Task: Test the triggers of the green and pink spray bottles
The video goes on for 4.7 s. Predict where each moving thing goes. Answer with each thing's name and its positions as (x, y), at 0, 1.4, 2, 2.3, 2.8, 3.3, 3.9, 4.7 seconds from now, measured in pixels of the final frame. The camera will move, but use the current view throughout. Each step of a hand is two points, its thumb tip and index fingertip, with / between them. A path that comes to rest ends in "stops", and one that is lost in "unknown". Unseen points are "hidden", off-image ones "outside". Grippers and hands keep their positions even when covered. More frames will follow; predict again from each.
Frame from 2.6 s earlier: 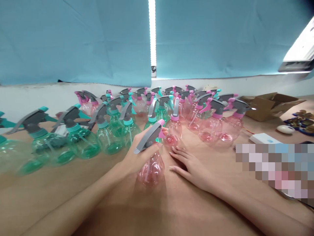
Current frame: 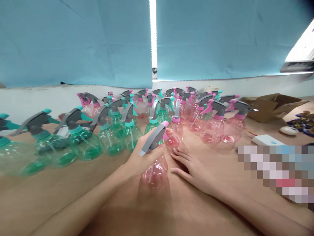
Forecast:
left hand: (164, 147)/(169, 125) (161, 154)/(171, 134) (161, 154)/(169, 142) (161, 153)/(169, 127) (160, 153)/(169, 131) (160, 152)/(169, 131) (160, 151)/(168, 140) (159, 153)/(168, 135)

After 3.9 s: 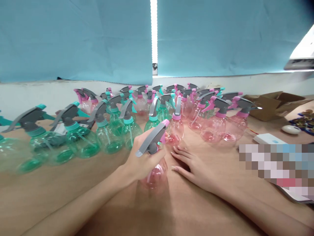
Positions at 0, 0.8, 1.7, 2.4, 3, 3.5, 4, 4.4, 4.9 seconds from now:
pink spray bottle with grey trigger head: (154, 162) (154, 161) (154, 162) (154, 161) (155, 160) (156, 159) (180, 160) (210, 147) (201, 128)
left hand: (160, 150)/(169, 138) (159, 151)/(169, 133) (160, 150)/(169, 132) (161, 149)/(169, 130) unknown

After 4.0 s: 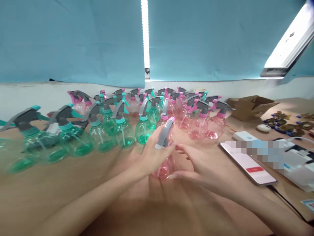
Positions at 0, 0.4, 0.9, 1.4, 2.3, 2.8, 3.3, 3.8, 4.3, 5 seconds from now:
pink spray bottle with grey trigger head: (163, 154) (188, 142) (186, 128) (182, 123) stops
pink spray bottle with grey trigger head: (200, 123) (200, 123) (200, 123) (200, 123) (200, 123) (198, 122) (209, 140) (189, 168) (146, 163) (140, 160)
left hand: (174, 142)/(175, 127) (200, 139)/(191, 120) (173, 162)/(177, 158) (176, 162)/(181, 162) (176, 162)/(181, 161) (177, 162)/(183, 159) (184, 156)/(184, 152) (198, 170)/(191, 133) (150, 144)/(155, 135) (146, 146)/(147, 145)
right hand: (172, 175)/(168, 147) (182, 152)/(179, 143) (181, 134)/(189, 126) (177, 128)/(184, 121) (202, 124)/(205, 122) (195, 118)/(201, 116) (201, 138)/(204, 127) (184, 186)/(180, 157) (137, 196)/(148, 145) (158, 174)/(158, 156)

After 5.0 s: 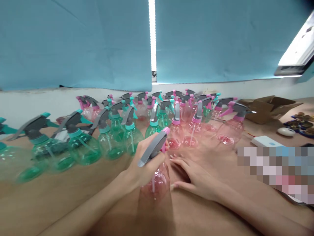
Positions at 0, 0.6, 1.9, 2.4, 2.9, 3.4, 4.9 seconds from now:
pink spray bottle with grey trigger head: (156, 172) (164, 165) (168, 166) (166, 166) (171, 171) (175, 171) (164, 162)
left hand: (162, 154)/(163, 154) (168, 154)/(170, 150) (169, 152)/(173, 145) (168, 152)/(167, 149) (173, 160)/(174, 156) (178, 165)/(182, 147) (164, 153)/(169, 140)

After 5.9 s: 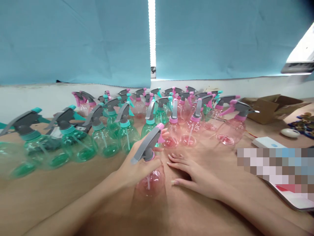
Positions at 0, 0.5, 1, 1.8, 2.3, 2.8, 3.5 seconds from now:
left hand: (157, 158)/(166, 133) (156, 159)/(165, 132) (155, 157)/(163, 131) (157, 157)/(166, 135) (159, 157)/(164, 148) unknown

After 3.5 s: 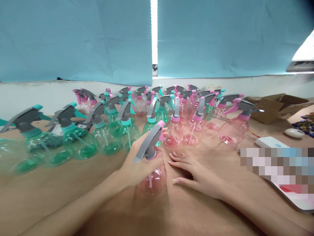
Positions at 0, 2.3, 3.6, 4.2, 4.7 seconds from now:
pink spray bottle with grey trigger head: (151, 165) (151, 166) hidden (230, 150) (220, 128)
right hand: (175, 185)/(169, 162) (175, 184)/(168, 162) (178, 193)/(172, 158) (227, 161)/(229, 143) (218, 134)/(225, 122)

